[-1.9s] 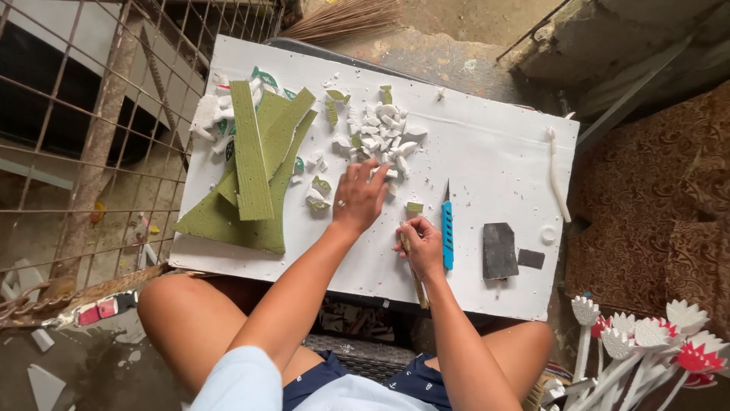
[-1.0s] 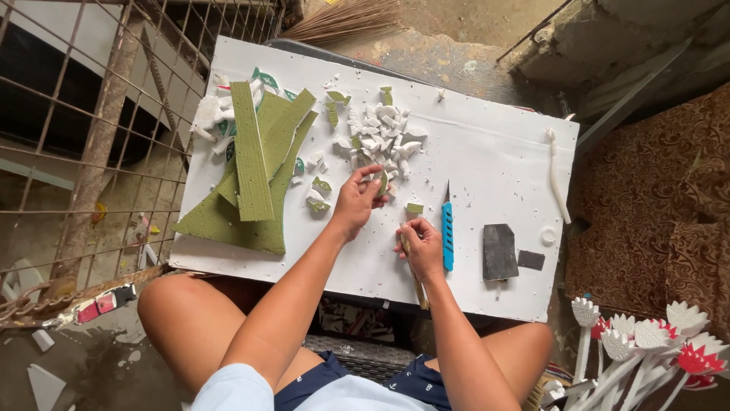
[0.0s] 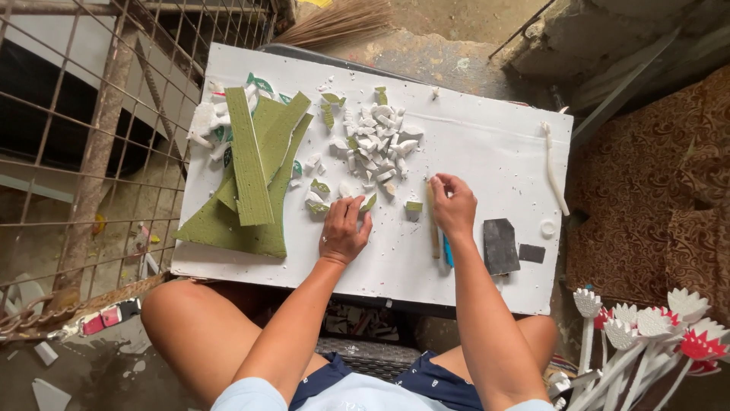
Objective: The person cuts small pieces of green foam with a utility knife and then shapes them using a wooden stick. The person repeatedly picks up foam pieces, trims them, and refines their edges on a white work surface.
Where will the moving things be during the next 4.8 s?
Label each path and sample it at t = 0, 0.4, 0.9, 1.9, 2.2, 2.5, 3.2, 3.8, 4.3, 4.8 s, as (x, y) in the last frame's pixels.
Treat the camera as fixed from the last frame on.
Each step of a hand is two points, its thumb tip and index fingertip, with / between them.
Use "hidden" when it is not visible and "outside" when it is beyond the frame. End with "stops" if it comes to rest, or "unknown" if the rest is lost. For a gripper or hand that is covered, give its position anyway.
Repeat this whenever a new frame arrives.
blue utility knife: (448, 244) (439, 219) (410, 222) (375, 228) (373, 227) (372, 225) (372, 221) (366, 221) (354, 220) (359, 229)
right hand: (434, 178)/(436, 177) (438, 225)/(457, 207) (410, 227)/(419, 209) (384, 233)/(384, 220) (385, 233)/(384, 219) (384, 233)/(382, 218) (384, 232)/(381, 218) (383, 230)/(381, 219) (380, 228)/(378, 219) (380, 225)/(377, 218)

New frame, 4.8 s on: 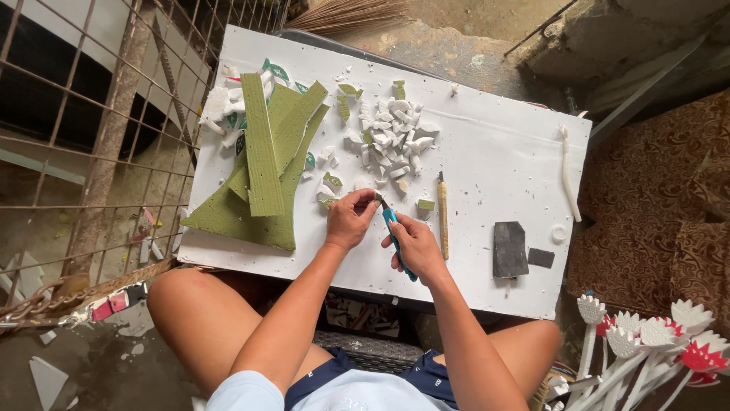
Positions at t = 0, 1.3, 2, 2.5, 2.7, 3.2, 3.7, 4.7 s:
blue utility knife: (395, 233) (393, 238) (405, 211) (404, 213) (406, 214) (406, 215) (460, 210) (396, 237)
right hand: (394, 223)/(389, 216) (395, 225)/(387, 218) (387, 207)/(396, 198) (383, 210)/(394, 200) (382, 212)/(394, 200) (381, 214)/(394, 202) (446, 205)/(459, 200) (393, 246)/(399, 218)

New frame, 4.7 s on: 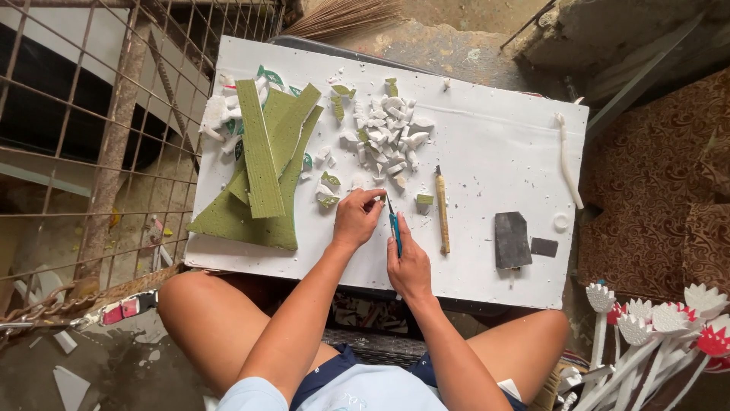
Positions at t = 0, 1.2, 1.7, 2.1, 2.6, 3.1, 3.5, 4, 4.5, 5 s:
blue utility knife: (396, 232) (394, 226) (394, 225) (393, 224) (393, 225) (393, 226) (407, 248) (469, 196) stops
right hand: (393, 241)/(397, 213) (394, 238)/(395, 210) (394, 240)/(397, 212) (393, 238)/(395, 208) (395, 239)/(396, 209) (393, 239)/(395, 210) (407, 259)/(405, 230) (464, 201)/(470, 182) (437, 210)/(444, 195) (439, 218)/(450, 196)

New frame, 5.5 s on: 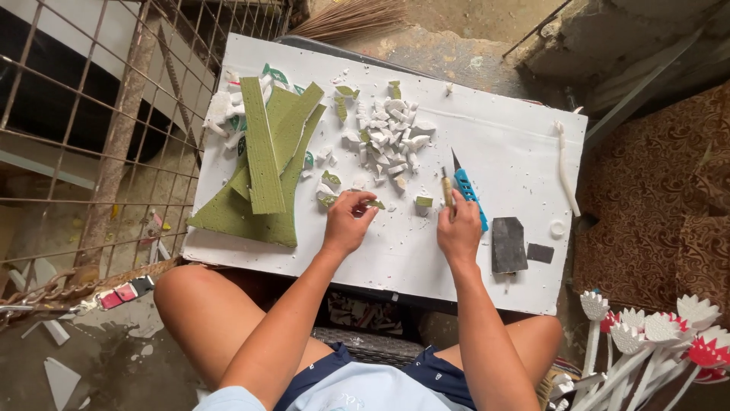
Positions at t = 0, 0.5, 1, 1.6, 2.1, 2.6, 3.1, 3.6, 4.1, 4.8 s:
wooden stick carving tool: (448, 201) (417, 207) (405, 205) (408, 203) (407, 228) (406, 240) stops
right hand: (450, 208)/(453, 193) (402, 210)/(408, 196) (388, 208)/(398, 201) (392, 200)/(400, 196) (405, 215)/(401, 204) (400, 202)/(397, 205) (393, 199)/(393, 202) stops

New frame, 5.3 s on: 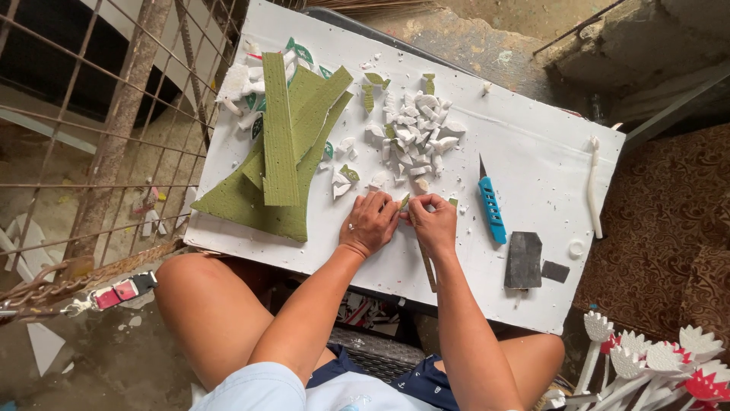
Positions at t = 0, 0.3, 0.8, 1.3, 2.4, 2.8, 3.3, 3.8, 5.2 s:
small green and white foam piece: (404, 203) (404, 202) (404, 203) (403, 203) (403, 203) (402, 204) (399, 208) (397, 215) (398, 217)
left hand: (399, 210)/(391, 214) (400, 211)/(391, 213) (400, 211)/(391, 213) (401, 211)/(393, 212) (400, 211)/(390, 213) (400, 210)/(390, 212) (396, 218)/(389, 216) (395, 225)/(387, 221) (399, 224)/(388, 222)
right hand: (410, 202)/(409, 203) (410, 201)/(410, 202) (410, 203)/(410, 203) (408, 204)/(408, 205) (408, 203)/(406, 206) (407, 209)/(406, 212) (427, 214)/(425, 216) (411, 215)/(409, 214) (405, 214)/(405, 215)

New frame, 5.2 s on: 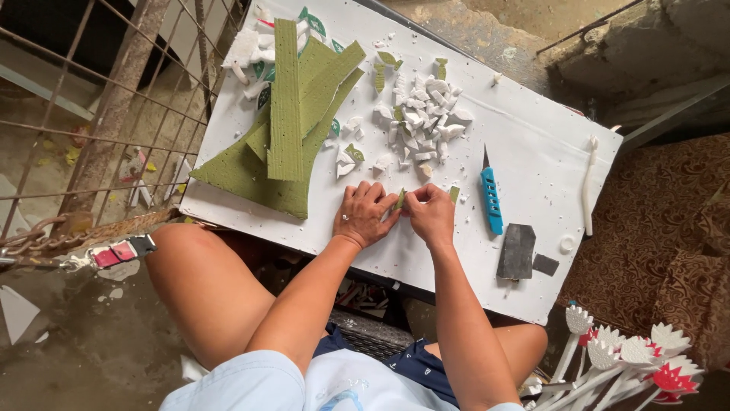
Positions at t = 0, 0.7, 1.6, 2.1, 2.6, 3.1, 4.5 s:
small green and white foam piece: (399, 201) (402, 202) (414, 200) stops
left hand: (399, 209)/(389, 206) (397, 211)/(393, 204) (410, 201)/(420, 191) (411, 196)/(418, 187) stops
right hand: (407, 198)/(406, 200) (410, 204)/(409, 206) (432, 197)/(429, 199) (426, 195)/(423, 197) stops

